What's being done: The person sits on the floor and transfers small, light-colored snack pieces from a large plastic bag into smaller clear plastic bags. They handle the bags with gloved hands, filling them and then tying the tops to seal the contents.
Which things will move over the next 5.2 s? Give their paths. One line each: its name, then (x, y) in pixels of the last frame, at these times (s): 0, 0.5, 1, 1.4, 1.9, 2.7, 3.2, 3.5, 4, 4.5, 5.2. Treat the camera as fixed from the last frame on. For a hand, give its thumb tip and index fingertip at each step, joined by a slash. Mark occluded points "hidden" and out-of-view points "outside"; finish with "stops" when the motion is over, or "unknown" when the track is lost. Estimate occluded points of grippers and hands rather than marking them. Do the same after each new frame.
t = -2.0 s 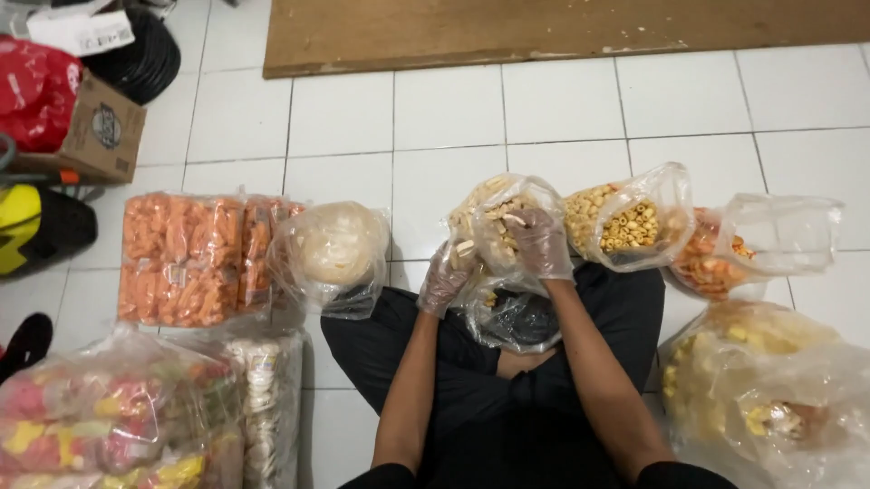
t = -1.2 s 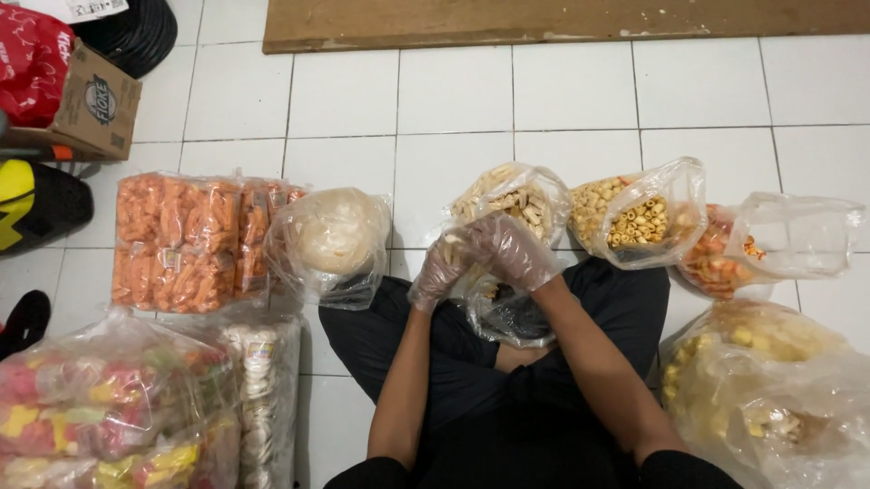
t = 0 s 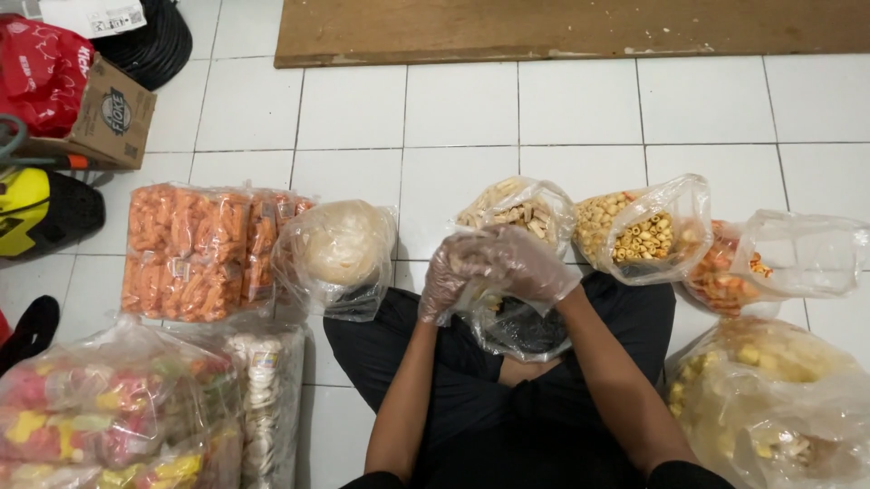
left hand: (492, 262)/(478, 234) (474, 258)/(468, 236) (480, 265)/(469, 241) stops
right hand: (473, 272)/(481, 266) (501, 242)/(498, 223) (514, 244)/(510, 239) (513, 219)/(525, 211) (490, 235)/(494, 233) (508, 245)/(502, 236) (514, 232)/(518, 224) (485, 239)/(488, 231) (476, 242)/(475, 238) (471, 268)/(474, 264) (507, 258)/(514, 258)

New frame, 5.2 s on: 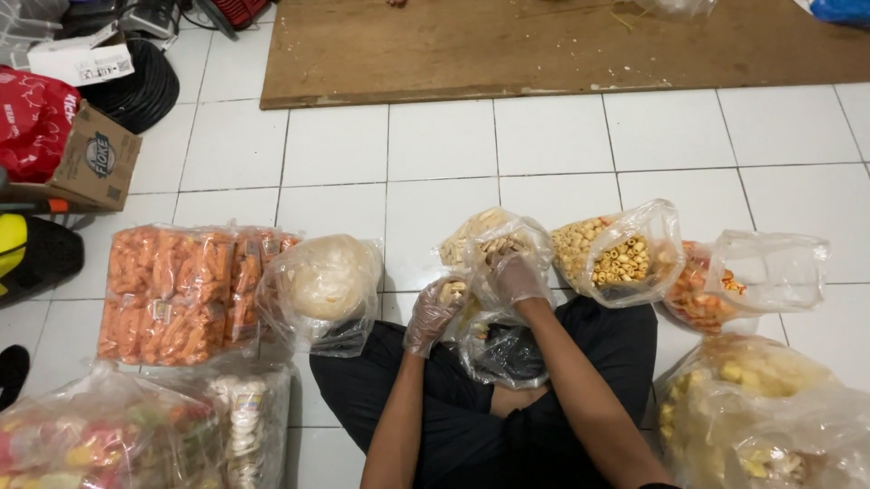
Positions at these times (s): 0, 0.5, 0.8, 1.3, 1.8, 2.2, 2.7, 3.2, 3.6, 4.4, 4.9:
left hand: (470, 296)/(465, 277) (470, 295)/(465, 277) (469, 296)/(464, 277) (473, 297)/(465, 277) (472, 294)/(457, 276) (468, 296)/(456, 282) (471, 298)/(462, 281) (467, 299)/(464, 280) (465, 302)/(464, 283) (470, 300)/(465, 283) (464, 305)/(448, 284)
right hand: (493, 287)/(499, 287) (493, 263)/(491, 268) (513, 241)/(508, 241) (496, 267)/(487, 259) (447, 290)/(445, 278) (453, 299)/(450, 284) (456, 286)/(455, 282) (476, 272)/(481, 274) (481, 267)/(480, 267) (476, 277)/(480, 267) (497, 267)/(494, 260)

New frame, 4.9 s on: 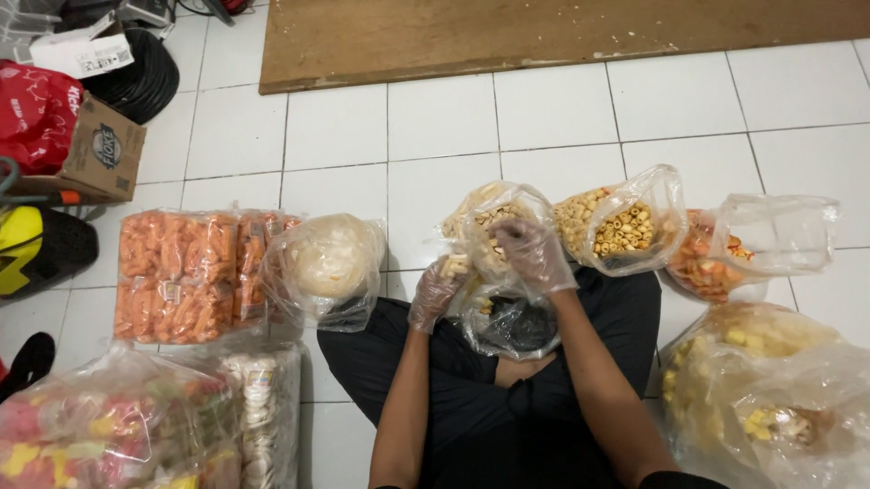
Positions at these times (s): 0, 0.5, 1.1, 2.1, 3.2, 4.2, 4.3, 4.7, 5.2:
small clear bag of pale snack sticks: (454, 265) (440, 259) (439, 255) (446, 260) stops
right hand: (495, 238)/(491, 231) (493, 239)/(487, 230) (486, 236)/(488, 233) (450, 246)/(446, 242) (497, 255)/(500, 254) (503, 245)/(498, 229) (503, 247)/(497, 235) (450, 252)/(455, 233) (442, 251)/(437, 237)

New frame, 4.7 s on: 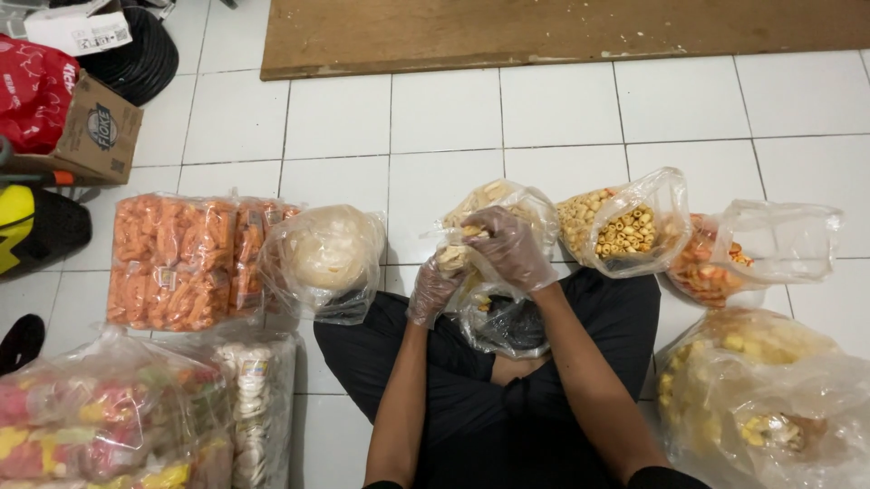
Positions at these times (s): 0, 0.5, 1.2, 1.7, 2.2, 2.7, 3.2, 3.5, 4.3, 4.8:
small clear bag of pale snack sticks: (453, 257) (450, 255) (450, 256) (447, 254) (448, 255) (447, 260) (447, 258) (451, 257) (455, 264) (462, 277)
left hand: (475, 268)/(457, 250) (473, 267)/(458, 251) (469, 268)/(455, 256) (470, 269)/(455, 254) (468, 273)/(455, 256) (473, 271)/(458, 259) (476, 273)/(455, 254) (478, 269)/(459, 248) (478, 273)/(461, 259) (477, 290)/(465, 275)
right hand: (455, 249)/(460, 229) (446, 247)/(442, 232) (447, 243)/(451, 233) (514, 246)/(515, 238) (499, 237)/(507, 230) (452, 245)/(459, 240) (472, 244)/(480, 242) (485, 240)/(494, 239) (465, 244)/(468, 233) (476, 275)/(480, 274)

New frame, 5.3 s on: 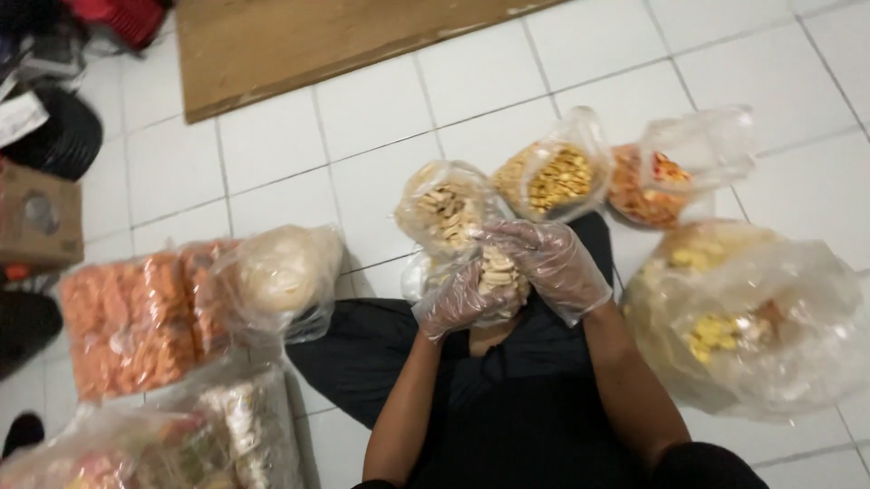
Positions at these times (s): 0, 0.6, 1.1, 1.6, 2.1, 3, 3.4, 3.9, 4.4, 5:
small clear bag of pale snack sticks: (498, 272) (700, 379) outside (781, 303) hidden hidden hidden hidden hidden hidden
small empty clear plastic bag: hidden hidden hidden hidden hidden hidden hidden hidden (402, 284) (439, 277)
clear bag holding a whitish round bundle: (283, 276) (283, 276) (283, 276) (283, 276) (283, 276) (283, 276) (250, 283) (306, 271) (286, 272) (293, 258)
large clear bag of yellow snack packs: (741, 319) (741, 319) (741, 319) (732, 331) (720, 324) (731, 307) stops
left hand: (526, 292)/(508, 253) (677, 344)/(699, 359) (845, 345)/(861, 281) (752, 295)/(781, 288) (754, 311)/(797, 310) (371, 301)/(377, 287) (240, 332)/(223, 327) (272, 325)/(256, 315) (308, 314)/(303, 302) (428, 304)/(422, 314)
right hand: (494, 257)/(480, 234) (719, 367)/(715, 323) (849, 373)/outside (786, 296)/(772, 288) (684, 292)/(691, 279) (437, 289)/(439, 272) (213, 343)/(207, 339) (307, 302)/(304, 288) (408, 261)/(416, 274) (458, 256)/(457, 247)

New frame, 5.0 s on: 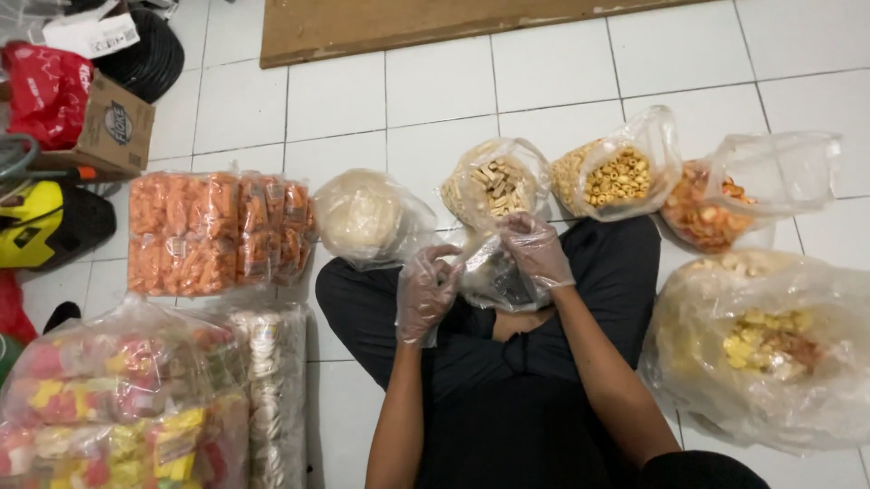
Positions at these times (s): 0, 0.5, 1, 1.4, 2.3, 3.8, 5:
small empty clear plastic bag: (478, 247) (491, 257) (458, 194) (423, 191) (467, 231) (451, 199) (432, 188)
left hand: (465, 267)/(457, 277) (465, 272)/(458, 274) (465, 235)/(452, 223) (427, 213)/(429, 222) (433, 220)/(423, 198) (435, 198)/(414, 182) (457, 198)/(449, 200)
right hand: (500, 232)/(499, 223) (530, 235)/(536, 235) (478, 219)/(491, 225) (456, 240)/(431, 227) (494, 210)/(492, 219) (464, 209)/(461, 189) (448, 199)/(452, 195)

